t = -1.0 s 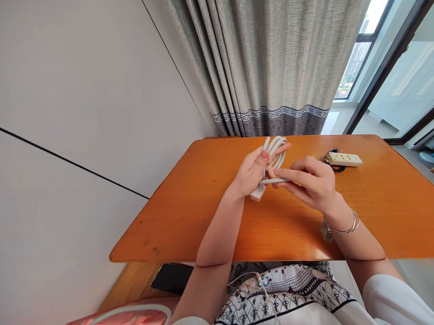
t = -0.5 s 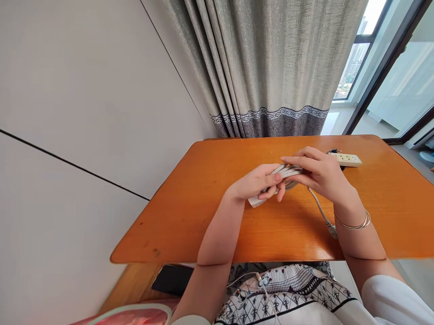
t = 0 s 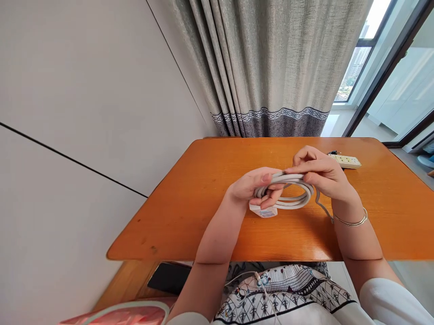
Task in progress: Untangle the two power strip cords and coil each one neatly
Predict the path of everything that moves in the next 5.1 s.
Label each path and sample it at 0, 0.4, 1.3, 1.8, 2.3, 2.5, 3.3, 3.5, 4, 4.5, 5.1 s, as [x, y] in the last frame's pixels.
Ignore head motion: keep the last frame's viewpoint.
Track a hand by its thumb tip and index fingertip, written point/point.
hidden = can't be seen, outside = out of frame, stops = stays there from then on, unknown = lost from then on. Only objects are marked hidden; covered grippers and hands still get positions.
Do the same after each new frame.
white power strip with grey cord: [277, 196] [262, 179] [248, 162] [256, 155] [267, 157] [270, 170] [267, 187] [266, 186] [268, 186] [268, 187] [267, 192]
left hand: [272, 173]/[269, 189] [208, 129]/[236, 154] [218, 136]/[237, 151] [263, 154]/[267, 149] [276, 155]/[276, 156] [270, 146]/[272, 158] [260, 135]/[269, 157] [259, 137]/[273, 155] [263, 157]/[274, 160] [252, 155]/[267, 161] [277, 171]/[272, 174]
right hand: [303, 178]/[282, 172] [280, 165]/[272, 149] [284, 167]/[273, 157] [267, 204]/[264, 165] [274, 185]/[267, 166] [293, 181]/[272, 159] [287, 138]/[279, 155] [286, 138]/[278, 154] [279, 153]/[278, 163] [279, 158]/[280, 166] [275, 161]/[277, 168]

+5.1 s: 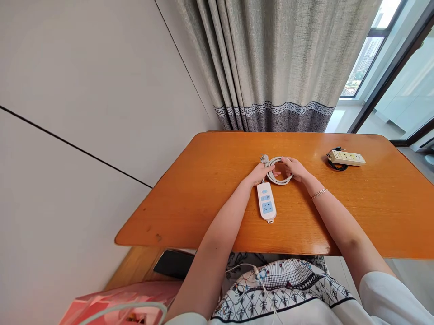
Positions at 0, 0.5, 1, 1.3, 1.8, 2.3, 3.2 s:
white power strip with grey cord: [268, 187] [268, 192] [263, 184] [261, 179] [273, 179] [276, 179] [369, 200]
left hand: [279, 165]/[274, 169] [273, 164]/[267, 173] [256, 160]/[255, 166] [255, 161]/[253, 166] [273, 168]/[272, 172] [269, 167]/[268, 174] [269, 174]/[269, 169]

